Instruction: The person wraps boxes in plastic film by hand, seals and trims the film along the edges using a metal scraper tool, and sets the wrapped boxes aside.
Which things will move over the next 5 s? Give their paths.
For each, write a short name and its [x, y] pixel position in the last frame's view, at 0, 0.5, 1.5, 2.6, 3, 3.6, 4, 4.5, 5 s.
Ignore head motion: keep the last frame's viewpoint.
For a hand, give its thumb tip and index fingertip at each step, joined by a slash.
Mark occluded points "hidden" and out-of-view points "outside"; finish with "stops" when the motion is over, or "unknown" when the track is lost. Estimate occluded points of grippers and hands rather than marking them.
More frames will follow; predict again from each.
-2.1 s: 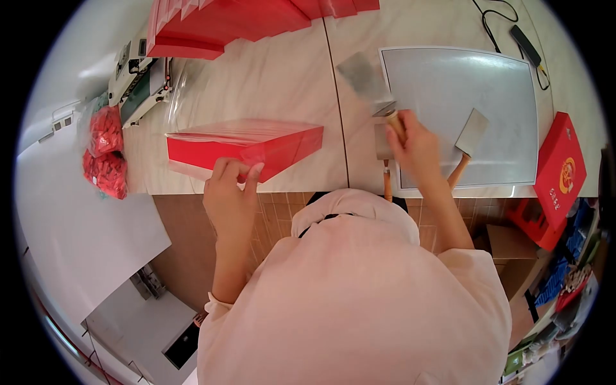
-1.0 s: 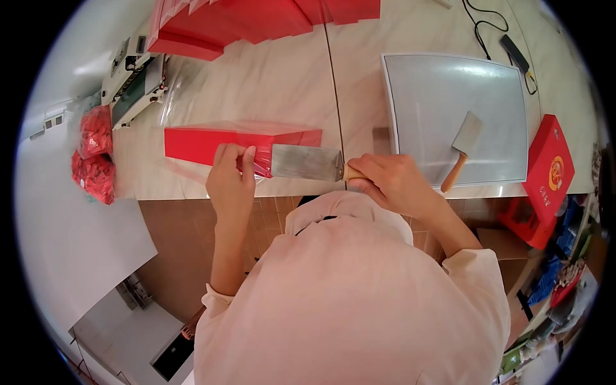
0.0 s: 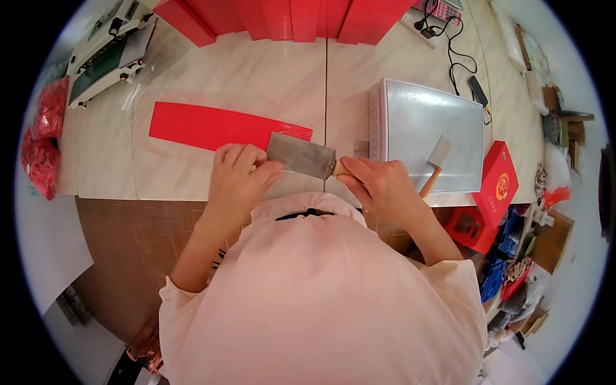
film-wrapped red gift box: [229, 130] [221, 125] [217, 133] [229, 130] [238, 124] [199, 132] [192, 145] [198, 141] [200, 137]
metal scraper with wooden handle: [320, 162] [327, 165] [320, 149] [418, 139] [412, 145] stops
metal scraper with wooden handle: [436, 164] [436, 164] [436, 164] [436, 164] [436, 164] [436, 164] [436, 164] [436, 166] [293, 223]
left hand: [277, 176]/[276, 165] [275, 150]/[267, 145] [269, 118]/[265, 107] [118, 133]/[127, 118] [161, 109]/[179, 96] [226, 200]/[237, 191] [162, 187]/[173, 181] [244, 200]/[237, 192] [236, 175]/[225, 177]
right hand: [341, 177]/[350, 171] [345, 185]/[351, 173] [347, 167]/[350, 153] [418, 152]/[416, 154] [317, 187]/[318, 171] [219, 104]/[217, 106] [409, 143]/[417, 139] [430, 185]/[432, 185] [310, 247]/[319, 235]

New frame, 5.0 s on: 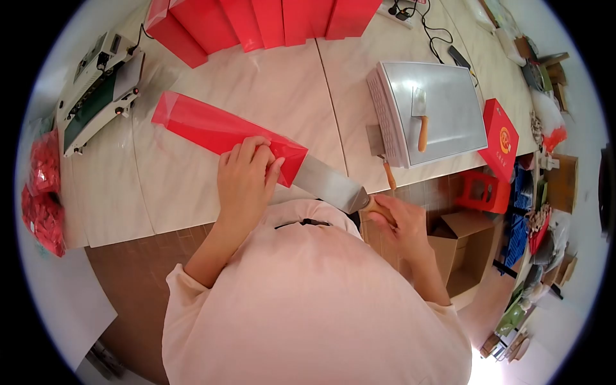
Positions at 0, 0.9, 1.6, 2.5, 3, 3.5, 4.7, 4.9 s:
film-wrapped red gift box: [229, 133] [221, 128] [218, 132] [213, 135] [208, 132] [203, 137] [231, 143] [219, 134]
metal scraper with wooden handle: [346, 194] [304, 165] [339, 160] [283, 173] [290, 176] [298, 176] [295, 181] [305, 177]
left hand: [278, 160]/[268, 164] [253, 152]/[257, 149] [247, 160]/[247, 159] [261, 194]/[258, 179] [265, 194]/[258, 185] [256, 194]/[246, 184] [254, 125]/[248, 121] [200, 96]/[199, 86]
right hand: [368, 215]/[376, 199] [324, 181]/[328, 167] [367, 176]/[370, 167] [312, 192]/[314, 177] [310, 191]/[314, 177] [323, 192]/[327, 180] [322, 199]/[328, 189] [332, 195]/[340, 187]

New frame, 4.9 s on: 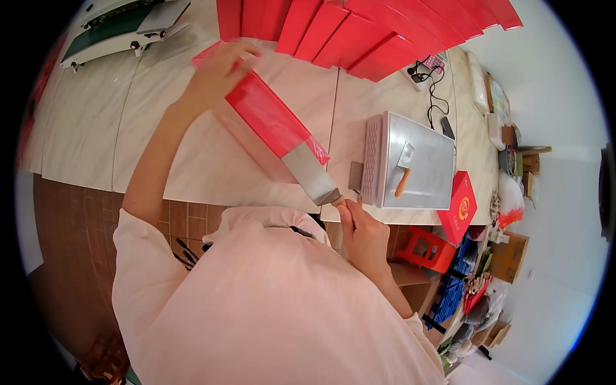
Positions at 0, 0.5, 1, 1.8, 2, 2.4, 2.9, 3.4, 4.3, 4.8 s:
film-wrapped red gift box: [262, 114] [245, 111] [226, 110] [234, 105] [221, 105] [230, 122] [234, 123] [240, 122] [240, 122] [222, 115]
metal scraper with wooden handle: [321, 185] [326, 197] [275, 134] [317, 182] [280, 136] [197, 58] [271, 124] [195, 50] [425, 173] [412, 182]
left hand: [253, 70]/[255, 60] [174, 40]/[219, 39] [170, 43]/[218, 43] [166, 50]/[209, 51] [166, 51]/[208, 49] [180, 58]/[209, 57] [187, 60]/[213, 58] [165, 85]/[181, 71] outside outside
right hand: [339, 208]/[345, 203] [341, 220]/[346, 216] [290, 150]/[300, 153] [331, 197]/[339, 189] [292, 152]/[303, 153] [207, 62]/[223, 63] [279, 140]/[297, 140] [219, 42]/[222, 40] [405, 174]/[423, 170] [255, 170]/[271, 122]

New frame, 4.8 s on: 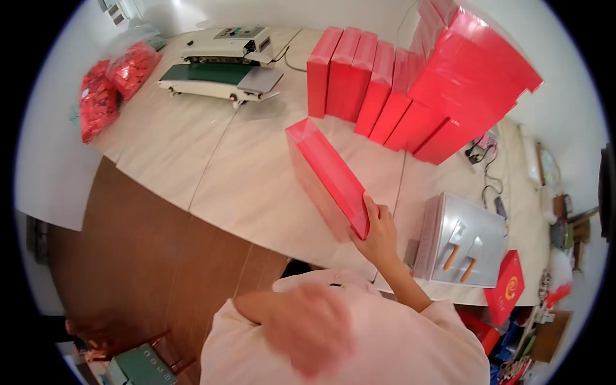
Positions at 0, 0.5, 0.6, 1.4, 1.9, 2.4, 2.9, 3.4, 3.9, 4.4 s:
film-wrapped red gift box: [327, 181] [339, 156] [339, 136] [487, 20] [480, 30] hidden hidden hidden hidden hidden
red gift box with gold logo: [506, 287] [506, 287] [506, 287] [506, 287] [506, 287] [506, 287] [506, 287] [465, 252] [426, 297] [446, 286]
left hand: [299, 338]/[320, 334] [288, 195]/[308, 198] [276, 182]/[301, 187] outside [362, 53]/[353, 47] [290, 159]/[295, 161] [383, 225]/[391, 223] [454, 244]/[450, 229] [415, 273]/[407, 259] [421, 266]/[432, 238]
right hand: [349, 229]/[369, 193] [390, 153]/[398, 153] [410, 141]/[414, 139] [550, 54]/[535, 54] [506, 96]/[509, 94] [347, 212]/[352, 204] [450, 316]/[446, 323] [480, 288]/[472, 287] [433, 332]/[424, 327] [454, 326]/[448, 318]

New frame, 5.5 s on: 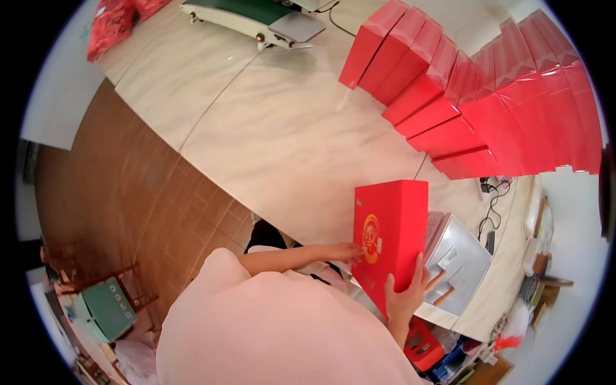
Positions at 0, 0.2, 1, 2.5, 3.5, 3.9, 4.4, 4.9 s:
red gift box with gold logo: [388, 241] [385, 238] [382, 237] [382, 237] [382, 237] [382, 237] [383, 221] [380, 224]
clear plastic film sheet: hidden hidden [269, 89] [276, 155] [282, 155] [286, 157] [308, 172] [308, 175]
left hand: [367, 248]/[367, 255] [314, 161]/[317, 157] [241, 68]/[241, 71] [253, 154]/[260, 131] [229, 137]/[227, 114] [235, 128]/[232, 107] [310, 196]/[329, 179] [317, 191]/[332, 174]
right hand: [389, 279]/[423, 254] [392, 264]/[430, 248] [276, 125]/[288, 128] [324, 176]/[330, 175] [336, 190]/[351, 180] [340, 198]/[350, 190] [374, 236]/[404, 217] [389, 236]/[429, 221]

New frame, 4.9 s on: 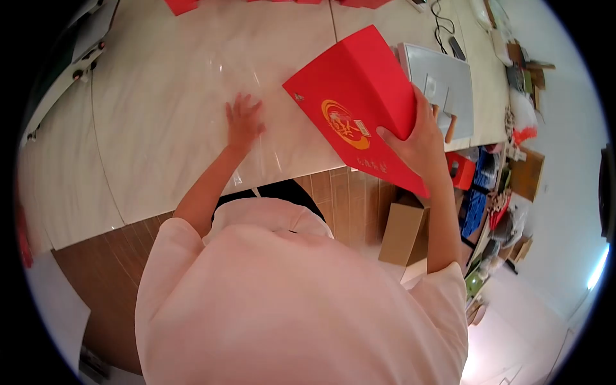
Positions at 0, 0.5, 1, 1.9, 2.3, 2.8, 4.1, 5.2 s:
red gift box with gold logo: [354, 111] [392, 133] [397, 179] [345, 164] [344, 202] [357, 208] [218, 110] [172, 125]
clear plastic film sheet: [241, 120] [236, 117] [251, 113] [213, 105] [236, 112] [241, 105] [169, 149] [237, 105]
left hand: [263, 124]/[262, 97] [288, 135]/[282, 103] [333, 119]/[335, 97] [217, 109]/[200, 100] [237, 90]/[231, 83] [250, 145]/[259, 118] [139, 170]/[129, 166] [146, 182]/[128, 185]
right hand: [383, 130]/[417, 87] [442, 157]/[455, 136] [433, 229]/[462, 205] [341, 200]/[393, 190] [360, 248]/[403, 234] [373, 242]/[414, 232] [166, 122]/[192, 62] [276, 128]/[287, 117]

